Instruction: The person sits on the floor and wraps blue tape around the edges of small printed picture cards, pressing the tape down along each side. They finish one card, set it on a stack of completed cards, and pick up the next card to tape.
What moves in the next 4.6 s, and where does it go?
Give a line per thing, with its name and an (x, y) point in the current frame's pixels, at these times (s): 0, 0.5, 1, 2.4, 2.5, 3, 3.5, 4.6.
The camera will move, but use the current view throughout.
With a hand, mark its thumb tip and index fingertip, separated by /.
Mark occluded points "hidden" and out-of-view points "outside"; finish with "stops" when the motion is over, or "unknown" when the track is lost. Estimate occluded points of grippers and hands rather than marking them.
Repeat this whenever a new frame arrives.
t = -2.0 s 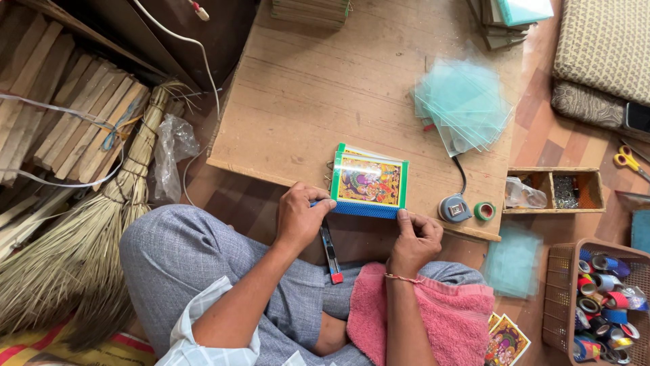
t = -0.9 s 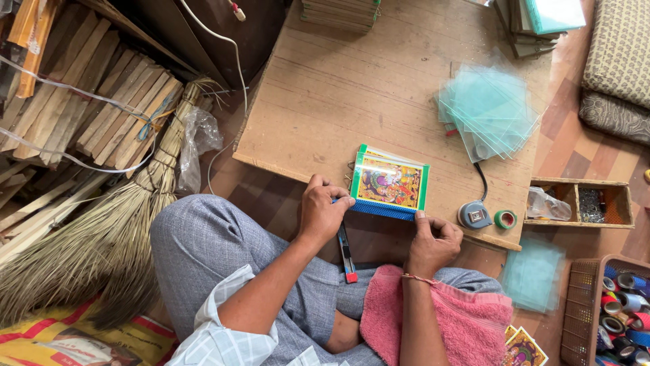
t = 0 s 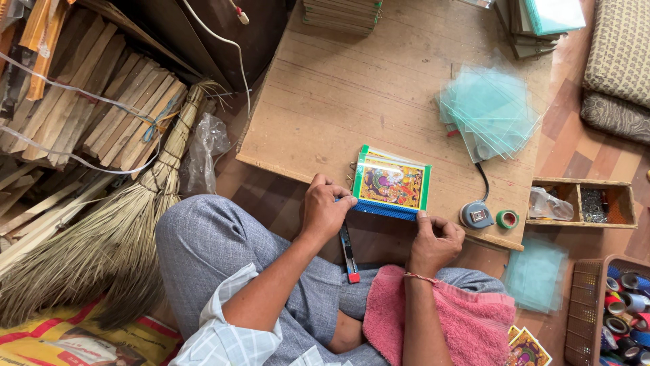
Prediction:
picture card with green and blue taped edges: (391, 185) (398, 185) (376, 146) (382, 129) (382, 129) (382, 134) (399, 122) (379, 103)
blue tape roll: (336, 200) hidden hidden hidden hidden (336, 163) (371, 180) (429, 124)
left hand: (354, 200)/(348, 197) (361, 201)/(354, 200) (342, 162)/(337, 162) (361, 146)/(360, 126) (366, 150)/(367, 120) (361, 157)/(374, 126) (394, 152)/(378, 129) (374, 87)/(368, 97)
right hand: (423, 213)/(428, 221) (428, 216)/(447, 218) (346, 182)/(353, 160) (393, 154)/(404, 136) (393, 154)/(403, 136) (393, 158)/(401, 140) (390, 143)/(392, 142) (384, 110)/(381, 90)

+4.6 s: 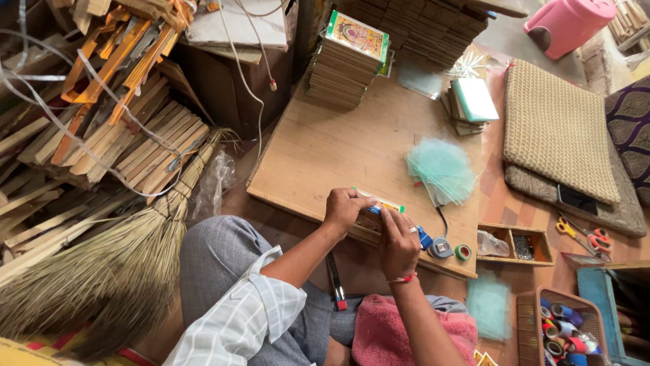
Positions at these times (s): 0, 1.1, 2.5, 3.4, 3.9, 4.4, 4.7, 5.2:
picture card with green and blue taped edges: (379, 216) (376, 215) (414, 240) (391, 218) (381, 233) (380, 233) (380, 233) (384, 240)
blue tape roll: (424, 238) (425, 241) hidden (415, 264) (380, 284) (377, 285) (343, 259) (342, 259)
left hand: (372, 199)/(367, 206) (370, 209)/(355, 195) (419, 238)/(416, 232) (374, 205)/(372, 192) (368, 313)/(375, 291) (378, 306)/(373, 293) (352, 264)/(340, 258) (355, 266)/(352, 256)
right hand: (385, 223)/(383, 208) (388, 223)/(381, 205) (428, 232)/(426, 229) (414, 237)/(413, 235) (392, 253)/(387, 249) (391, 252)/(386, 250) (390, 252)/(387, 250) (394, 284)/(403, 266)

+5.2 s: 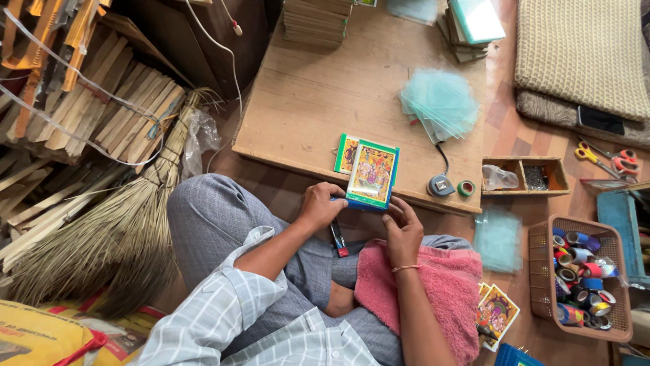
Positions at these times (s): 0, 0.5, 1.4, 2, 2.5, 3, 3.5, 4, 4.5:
picture card with green and blue taped edges: (373, 175) (374, 174) (374, 176) (375, 179) (375, 179) (376, 179) (375, 183) (378, 181) (397, 154)
blue tape roll: (334, 198) (356, 236) (336, 201) (336, 199) hidden hidden hidden hidden (413, 204)
left hand: (345, 204)/(343, 195) (362, 245)/(358, 232) (347, 203)/(343, 197) (350, 203)/(345, 200) (349, 201)/(345, 199) (351, 201)/(345, 200) (353, 206)/(348, 208) (358, 210)/(358, 211) (378, 182)/(370, 161)
right hand: (386, 216)/(394, 199) (390, 197)/(389, 194) (391, 198)/(390, 194) (389, 213)/(392, 210) (388, 212)/(391, 209) (390, 213)/(393, 209) (390, 206)/(398, 202) (370, 207)/(375, 202) (413, 184)/(413, 180)

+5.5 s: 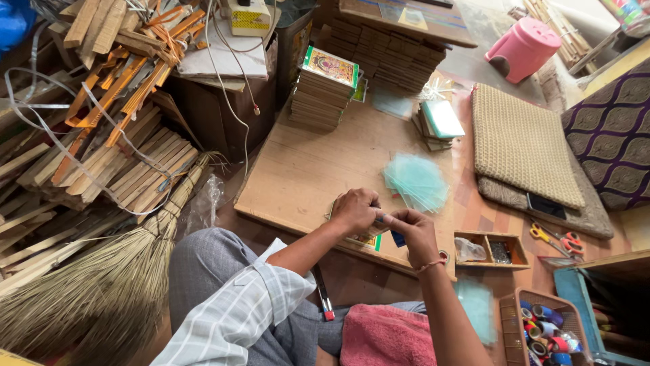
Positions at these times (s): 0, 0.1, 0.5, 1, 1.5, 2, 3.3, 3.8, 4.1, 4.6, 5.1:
picture card with green and blue taped edges: (378, 222) (375, 221) (362, 219) (364, 217) (363, 220) (367, 219) (368, 216) (366, 215) stops
utility knife with red end: (323, 294) (323, 294) (323, 294) (323, 294) (323, 294) (315, 285) (385, 247) (383, 238) (377, 244) (373, 243) (367, 240)
left hand: (381, 213)/(377, 210) (381, 212)/(375, 209) (361, 206)/(358, 207) (361, 200)/(360, 203) (360, 203)/(360, 208) (362, 199)/(362, 204) (362, 204)/(362, 207) stops
right hand: (387, 218)/(388, 220) (387, 216)/(388, 219) (385, 214)/(387, 218) (380, 220)/(387, 206) (380, 228)/(377, 210) (315, 297)/(325, 290) (384, 259)/(394, 241) (385, 251)/(393, 236) (379, 256)/(389, 241) (374, 255)/(383, 238) (366, 251)/(374, 235)

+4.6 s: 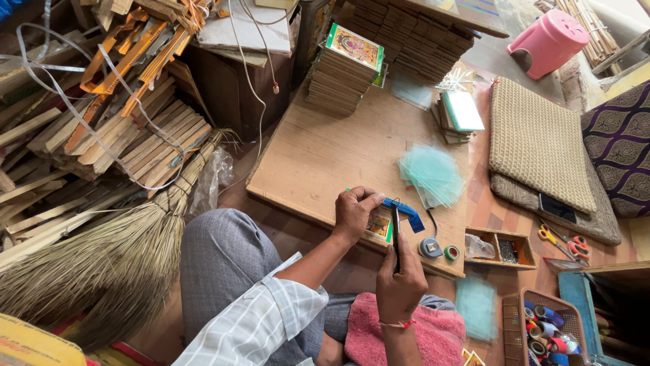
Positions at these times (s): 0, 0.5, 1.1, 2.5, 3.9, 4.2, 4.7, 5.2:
utility knife with red end: (396, 236) (390, 232) (330, 291) (337, 298) stops
left hand: (381, 195)/(380, 198) (380, 196)/(380, 201) (378, 195)/(377, 202) (380, 203)/(381, 196) (383, 211)/(397, 196) (379, 207)/(395, 188) (375, 205)/(388, 183) (381, 209)/(387, 201)
right hand: (392, 247)/(402, 231) (384, 243)/(394, 227) (337, 296)/(338, 286) (400, 207)/(398, 200) (346, 244)/(361, 235) (363, 236)/(367, 229) (395, 212)/(396, 201) (401, 213)/(399, 205)

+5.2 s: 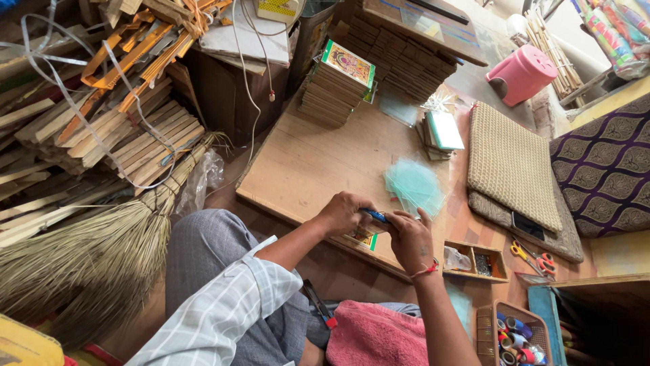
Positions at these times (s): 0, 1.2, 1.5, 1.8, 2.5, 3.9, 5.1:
picture card with green and blue taped edges: (371, 222) (345, 230) (344, 232) (343, 235) (344, 242) stops
blue tape roll: hidden (351, 274) (346, 277) (315, 254) (306, 240) hidden hidden
left hand: (368, 219)/(373, 211) (349, 285)/(347, 276) (349, 291)/(343, 285) (319, 259)/(310, 254) (313, 251)/(311, 238) (315, 251)/(311, 247) (314, 255)/(312, 253)
right hand: (386, 223)/(384, 216) (363, 251)/(356, 250) (358, 251)/(356, 255) (359, 255)/(356, 257) (360, 280)/(368, 267) (367, 272)/(374, 264) (371, 265)/(373, 266)

